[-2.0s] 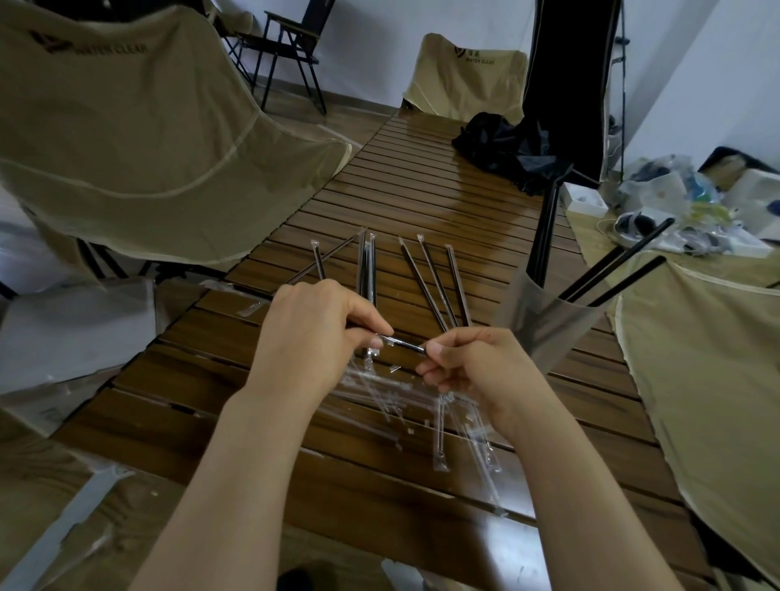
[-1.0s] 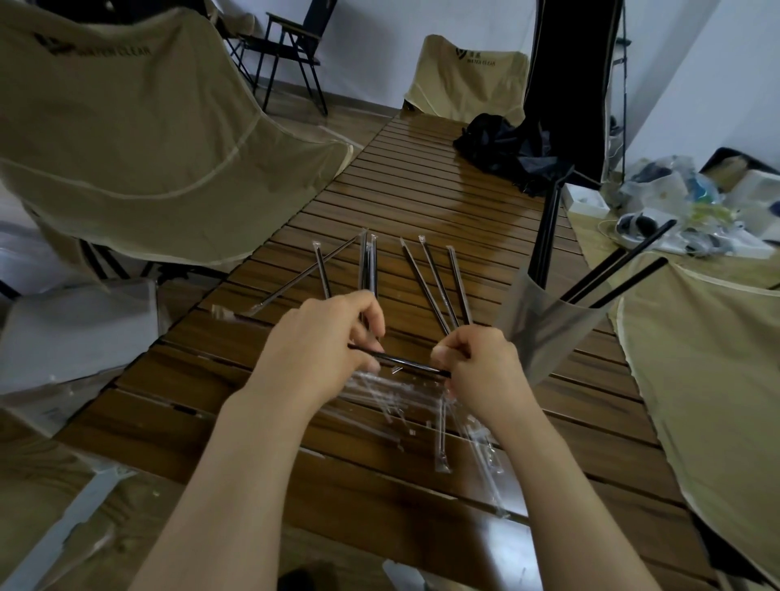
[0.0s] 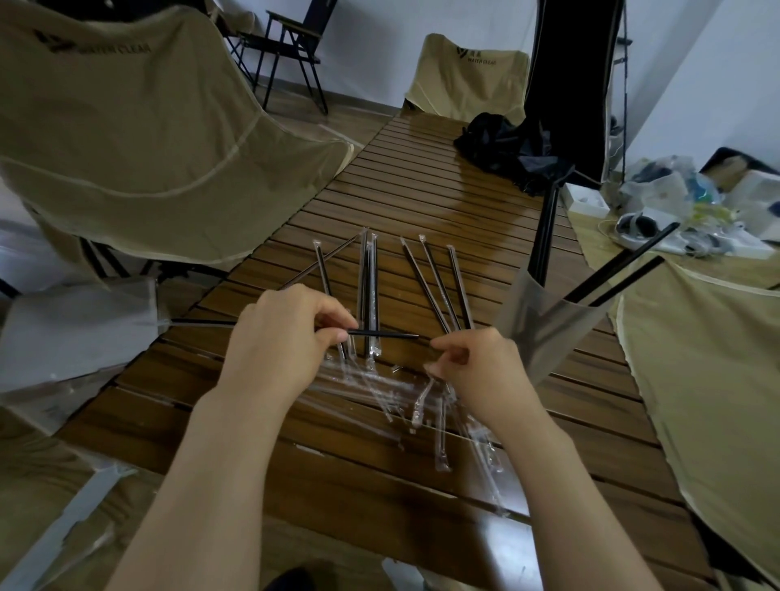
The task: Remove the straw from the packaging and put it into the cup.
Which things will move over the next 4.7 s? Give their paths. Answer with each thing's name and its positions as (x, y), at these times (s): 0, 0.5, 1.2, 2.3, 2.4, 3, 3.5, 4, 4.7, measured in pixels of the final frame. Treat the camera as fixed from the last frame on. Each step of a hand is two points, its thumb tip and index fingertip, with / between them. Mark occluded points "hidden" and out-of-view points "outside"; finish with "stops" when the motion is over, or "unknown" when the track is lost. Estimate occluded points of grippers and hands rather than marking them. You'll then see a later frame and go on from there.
black straw: (296, 328) (300, 331) (330, 336) (481, 248) (479, 254) (600, 232) (542, 277) (529, 283) hidden
black straw: (427, 289) (427, 289) (427, 289) (427, 289) (427, 289) (427, 289) (427, 289) (427, 289) (410, 299)
clear plastic straw wrapper: (268, 325) (270, 330) (293, 333) (339, 338) (333, 349) (337, 357) (333, 355) (329, 353) (324, 353)
clear plastic straw wrapper: (427, 289) (427, 289) (427, 289) (427, 289) (427, 289) (427, 289) (427, 289) (427, 289) (410, 299)
left hand: (347, 327)/(359, 315) (351, 326)/(363, 313) (370, 336)/(384, 327) (402, 321)/(413, 321) (412, 328)/(422, 330) (414, 357)/(423, 342) (409, 352)/(409, 354) (382, 348)/(388, 339) (389, 359)/(387, 328)
right hand: (434, 359)/(431, 338) (419, 353)/(422, 359) (412, 343)/(409, 335) (486, 244)/(465, 250) (468, 261)/(450, 265) (600, 235)/(582, 255) (556, 271)/(559, 283) (409, 348)/(414, 296) (427, 366)/(428, 356)

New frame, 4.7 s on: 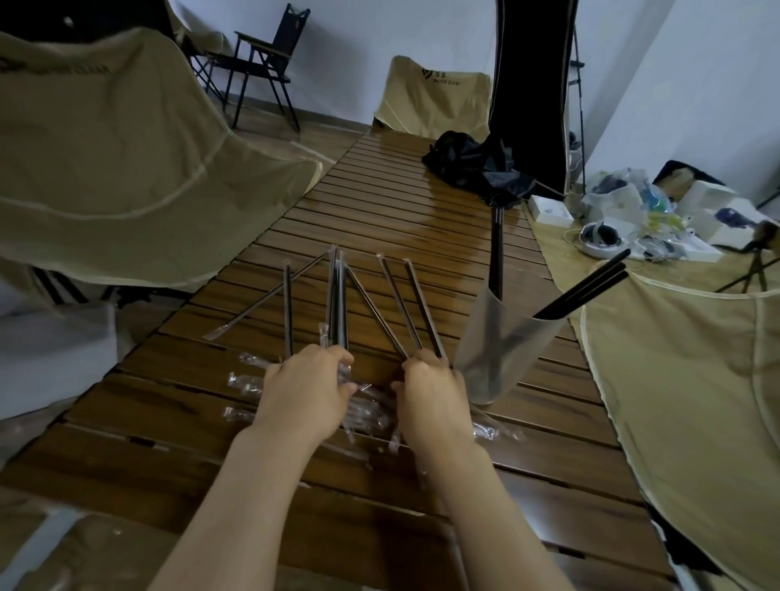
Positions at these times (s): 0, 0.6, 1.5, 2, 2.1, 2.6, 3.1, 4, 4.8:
black straw: (379, 316) (394, 321) (307, 294) (316, 295) (317, 296) (307, 289) (308, 295) (302, 294) (290, 293)
clear plastic straw wrapper: (379, 316) (394, 321) (299, 289) (307, 290) (308, 291) (299, 284) (299, 290) (293, 290) (282, 288)
left hand: (357, 377)/(355, 346) (365, 350)/(363, 333) (353, 308)/(353, 310) (378, 315)/(381, 319) (380, 313)/(383, 322) (372, 310)/(375, 328) (367, 311)/(371, 326) (362, 307)/(371, 326) (348, 302)/(349, 320)
right hand: (396, 382)/(397, 372) (419, 355)/(418, 333) (390, 333)/(388, 342) (411, 320)/(402, 336) (413, 324)/(404, 337) (389, 317)/(383, 324) (388, 321)/(385, 326) (391, 327)/(385, 328) (392, 331)/(388, 336)

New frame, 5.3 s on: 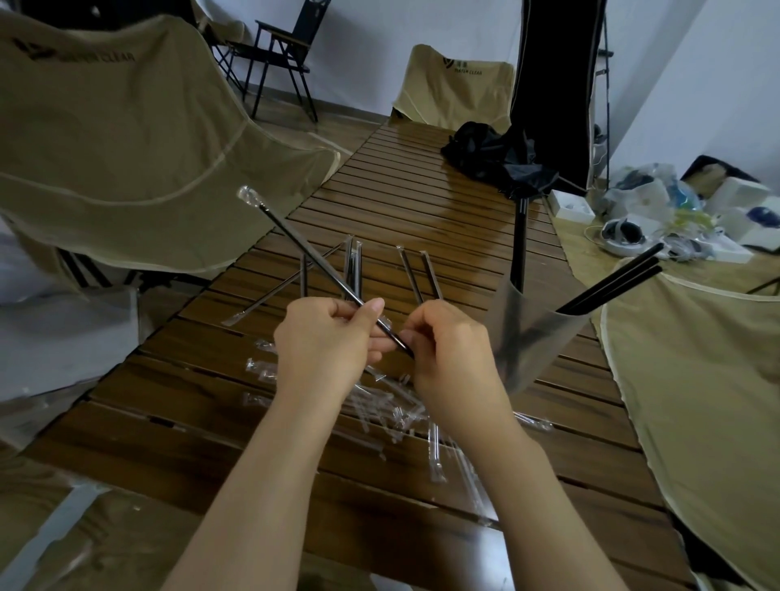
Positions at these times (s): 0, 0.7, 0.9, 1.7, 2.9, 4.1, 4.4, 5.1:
black straw: (335, 277) (331, 287) (316, 275) (318, 274) (317, 272) (348, 309) (352, 311) (366, 247)
clear plastic straw wrapper: (329, 271) (324, 282) (309, 268) (306, 266) (307, 263) (211, 281) (186, 287) (271, 338)
left hand: (379, 300)/(372, 308) (372, 295)/(375, 315) (354, 292)/(358, 308) (356, 291)/(362, 282) (348, 292)/(356, 281) (238, 268)/(242, 271) (212, 278)/(223, 281) (355, 311)/(347, 324)
right hand: (407, 327)/(400, 333) (421, 339)/(409, 328) (403, 337)/(396, 331) (410, 328)/(401, 316) (391, 342)/(382, 350) (439, 346)/(430, 332) (442, 352)/(436, 327) (408, 331)/(401, 331)

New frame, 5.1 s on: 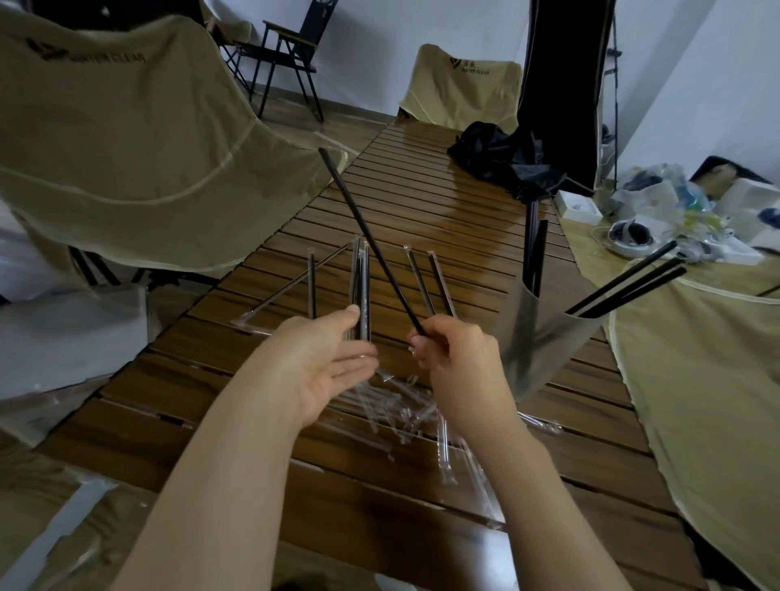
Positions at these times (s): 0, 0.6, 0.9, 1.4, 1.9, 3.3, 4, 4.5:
black straw: (375, 247) (288, 228) (308, 242) (284, 232) (310, 247) hidden hidden hidden
left hand: (365, 312)/(356, 324) (311, 242)/(321, 229) (325, 242)/(332, 234) (311, 230)/(308, 226) (323, 231)/(332, 234) (504, 267)/(497, 229) (388, 392)/(391, 356) (378, 360)/(382, 343)
right hand: (417, 331)/(409, 331) (409, 365)/(407, 334) (419, 325)/(406, 326) (443, 349)/(428, 334) (414, 328)/(405, 332) (456, 371)/(450, 390) (416, 376)/(429, 352) (436, 369)/(430, 355)

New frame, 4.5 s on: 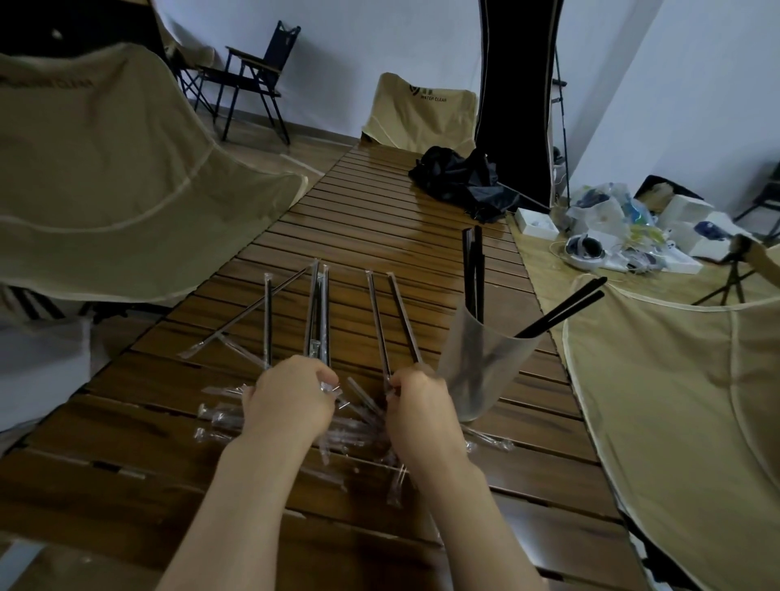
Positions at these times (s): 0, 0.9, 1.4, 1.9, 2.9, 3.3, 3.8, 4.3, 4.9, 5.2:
black straw: (407, 325) (438, 334) (380, 326) (321, 345) (332, 374) (329, 403) (360, 408) (367, 387) (373, 388) (329, 382)
left hand: (333, 387)/(338, 368) (330, 389)/(324, 388) (309, 388)/(312, 379) (340, 350)/(298, 318) (313, 374)/(308, 360) (339, 389)/(338, 390) (355, 392)/(353, 397) (372, 368)/(373, 376) (380, 386)/(379, 385) (359, 379)/(358, 377)
right hand: (392, 392)/(386, 378) (372, 394)/(384, 354) (402, 394)/(393, 382) (406, 389)/(391, 372) (451, 396)/(435, 395) (431, 400)/(423, 405) (399, 411)/(378, 411) (405, 394)/(390, 393) (403, 386)/(395, 383) (412, 384)/(406, 386)

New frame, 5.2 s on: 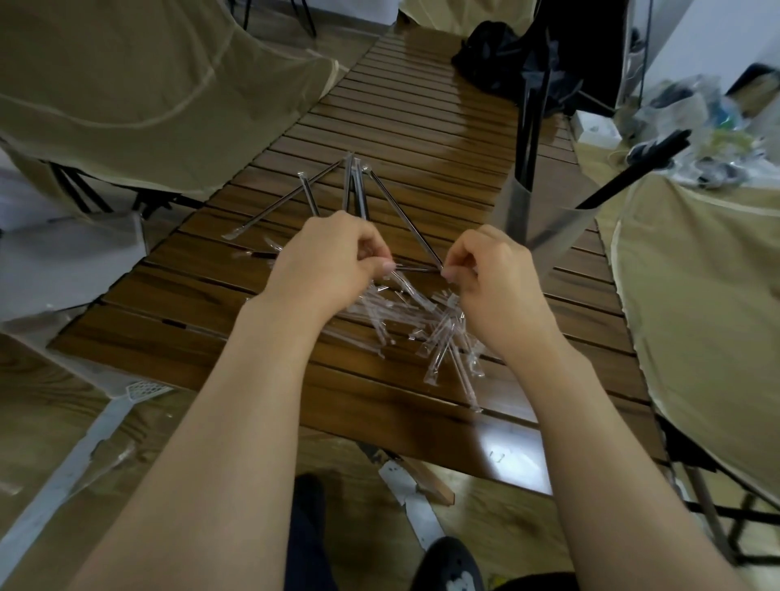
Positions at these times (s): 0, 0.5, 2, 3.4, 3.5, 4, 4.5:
left hand: (396, 257)/(395, 256) (386, 273)/(392, 264) (390, 274)/(399, 266) (390, 256)/(398, 248) (391, 258)/(399, 247) (402, 267)/(404, 268) (401, 275)/(412, 267)
right hand: (449, 263)/(444, 265) (420, 270)/(415, 247) (401, 277)/(393, 260) (415, 278)/(411, 288) (414, 280)/(411, 289) (417, 278)/(412, 278) (424, 270)/(417, 285)

